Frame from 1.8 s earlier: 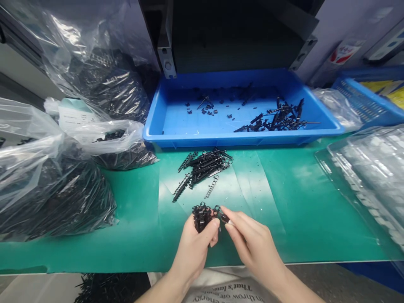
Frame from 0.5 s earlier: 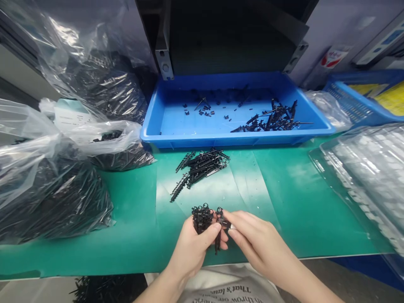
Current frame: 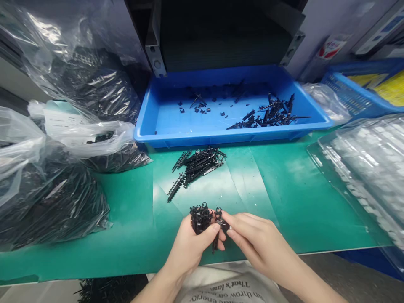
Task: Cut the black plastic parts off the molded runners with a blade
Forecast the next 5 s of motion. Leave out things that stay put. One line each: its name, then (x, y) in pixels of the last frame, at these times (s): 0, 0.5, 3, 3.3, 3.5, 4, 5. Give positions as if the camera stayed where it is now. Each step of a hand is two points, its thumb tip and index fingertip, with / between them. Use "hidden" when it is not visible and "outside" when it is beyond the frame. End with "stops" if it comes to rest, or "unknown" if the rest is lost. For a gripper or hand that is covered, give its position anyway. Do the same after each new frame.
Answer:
white and black utility knife: (227, 228) (224, 227) hidden hidden hidden hidden (254, 192)
black plastic strip part: (217, 226) (218, 216) hidden hidden hidden hidden hidden
tangle of black molded runners: (271, 114) (271, 114) (271, 114) (268, 116) (266, 112) (261, 112) (305, 149)
left hand: (222, 222)/(222, 222) (219, 220)/(221, 223) (247, 92)/(244, 90) (258, 96)/(254, 98) (254, 95)/(249, 99) (258, 103)/(251, 109) (296, 139)/(276, 121)
right hand: (231, 230)/(213, 215) (228, 229)/(216, 214) (271, 100)/(270, 98) (268, 106)/(266, 105) (267, 112)/(264, 108) (261, 114)/(259, 108) (304, 148)/(296, 130)

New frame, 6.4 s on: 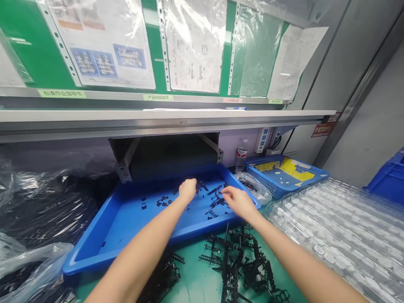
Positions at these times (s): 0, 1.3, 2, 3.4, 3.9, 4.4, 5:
left hand: (203, 185)/(201, 182) (187, 278)/(200, 265) outside outside outside outside outside
right hand: (224, 194)/(223, 192) (217, 187)/(218, 186) outside outside outside outside outside

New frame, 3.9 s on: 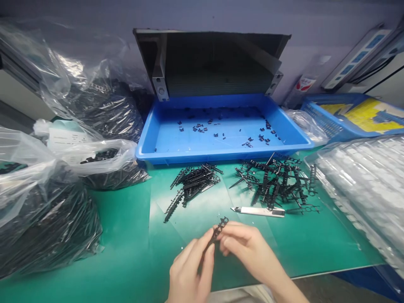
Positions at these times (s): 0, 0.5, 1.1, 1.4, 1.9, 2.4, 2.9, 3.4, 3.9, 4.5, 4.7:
white and black utility knife: (259, 211) (244, 212) (222, 250) (217, 251) (218, 249) (217, 245) (219, 246) (221, 248) stops
black plastic strip part with ring end: (218, 230) (211, 240) (208, 243) (212, 244) (213, 244) (210, 245) (213, 244) stops
left hand: (208, 249)/(212, 229) (207, 241)/(212, 249) (204, 244)/(208, 245) (206, 249)/(209, 244) (208, 253)/(210, 244) stops
right hand: (223, 234)/(215, 230) (251, 211)/(241, 206) (226, 257)/(211, 238) (223, 262)/(209, 238) (224, 265)/(212, 239) (223, 262)/(212, 238) (225, 262)/(214, 240) (226, 264)/(212, 239) (227, 264)/(214, 241) (226, 263)/(212, 239) (225, 265)/(211, 237)

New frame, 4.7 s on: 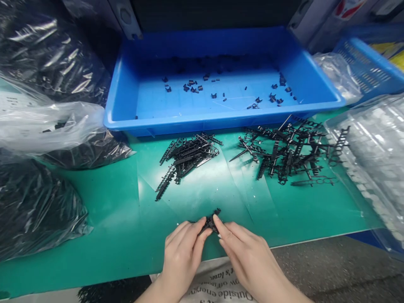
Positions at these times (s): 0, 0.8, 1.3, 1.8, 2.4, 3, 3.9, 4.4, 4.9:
white and black utility knife: (219, 235) (217, 235) (220, 233) (234, 236) (241, 237) (220, 233) (212, 229) (210, 226) (205, 232)
black plastic strip part with ring end: (211, 220) (211, 220) (211, 222) (209, 233) (213, 225) (204, 223) (202, 220) (189, 223) (174, 226)
black plastic strip part: hidden hidden hidden hidden hidden (163, 185) (163, 185) (164, 185) (191, 224)
left hand: (207, 230)/(209, 222) (206, 229)/(207, 222) (204, 230)/(208, 222) (207, 244)/(212, 235) (202, 241)/(210, 238) (213, 233)/(212, 227) (207, 225)/(205, 235) (162, 192)/(164, 192) (195, 228)/(192, 219)
right hand: (223, 238)/(208, 213) (223, 238)/(208, 212) (226, 238)/(214, 212) (209, 228)/(215, 244) (217, 214)/(219, 222) (226, 237)/(205, 221) (219, 233)/(203, 216) (214, 232)/(197, 216) (209, 236)/(190, 219)

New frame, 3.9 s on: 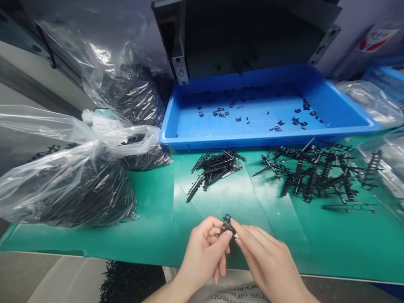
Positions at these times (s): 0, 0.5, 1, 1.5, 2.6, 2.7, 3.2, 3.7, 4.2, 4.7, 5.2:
white and black utility knife: (235, 235) (234, 232) (229, 235) (228, 237) (239, 234) (246, 235) (247, 230) (237, 240) (234, 239) (242, 231) (270, 233)
black plastic strip part with ring end: (226, 225) (215, 224) (203, 223) (205, 227) hidden hidden (205, 234) (203, 230) (202, 234) (204, 219) (211, 223)
black plastic strip part: (194, 189) (195, 189) (219, 222) (219, 226) hidden hidden (219, 235) (218, 229) (215, 229) hidden hidden
black plastic strip part: hidden hidden (195, 185) (195, 185) (194, 189) (195, 199) (227, 230) (229, 226) (227, 226) hidden hidden
left hand: (231, 230)/(228, 239) (192, 196)/(193, 196) (221, 228)/(218, 221) (221, 231)/(219, 226) (189, 197)/(189, 199) (196, 211)/(193, 217) (235, 239)/(226, 237) (232, 234)/(226, 233) (227, 230)/(224, 234) (217, 214)/(212, 215) (213, 209)/(219, 208)
right hand: (242, 241)/(227, 221) (237, 237)/(222, 220) (233, 238)/(217, 221) (233, 242)/(216, 223) (233, 233)/(222, 216) (231, 227)/(223, 211) (234, 227)/(225, 223) (242, 242)/(225, 227) (239, 241)/(224, 225) (246, 235)/(231, 218) (245, 213)/(237, 208)

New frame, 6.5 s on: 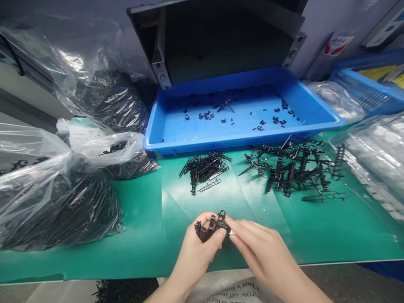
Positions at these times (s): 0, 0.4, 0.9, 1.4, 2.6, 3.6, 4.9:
white and black utility knife: (231, 232) (232, 228) (259, 236) (248, 230) (231, 232) stops
black plastic strip part with ring end: (200, 231) (202, 228) (204, 230) (205, 232) (199, 229) (183, 243) (199, 235)
black plastic strip part: (210, 185) (210, 185) (215, 193) (227, 229) (222, 221) hidden hidden
left hand: (224, 226)/(222, 224) (219, 218)/(217, 220) (202, 204)/(206, 204) (237, 239)/(223, 235) (225, 225)/(219, 230) (205, 236)/(202, 254) (222, 229)/(217, 221)
right hand: (235, 235)/(219, 220) (237, 232)/(222, 213) (235, 213)/(229, 202) (228, 222)/(221, 223) (235, 236)/(220, 221) (220, 236)/(213, 238) (235, 237)/(217, 221)

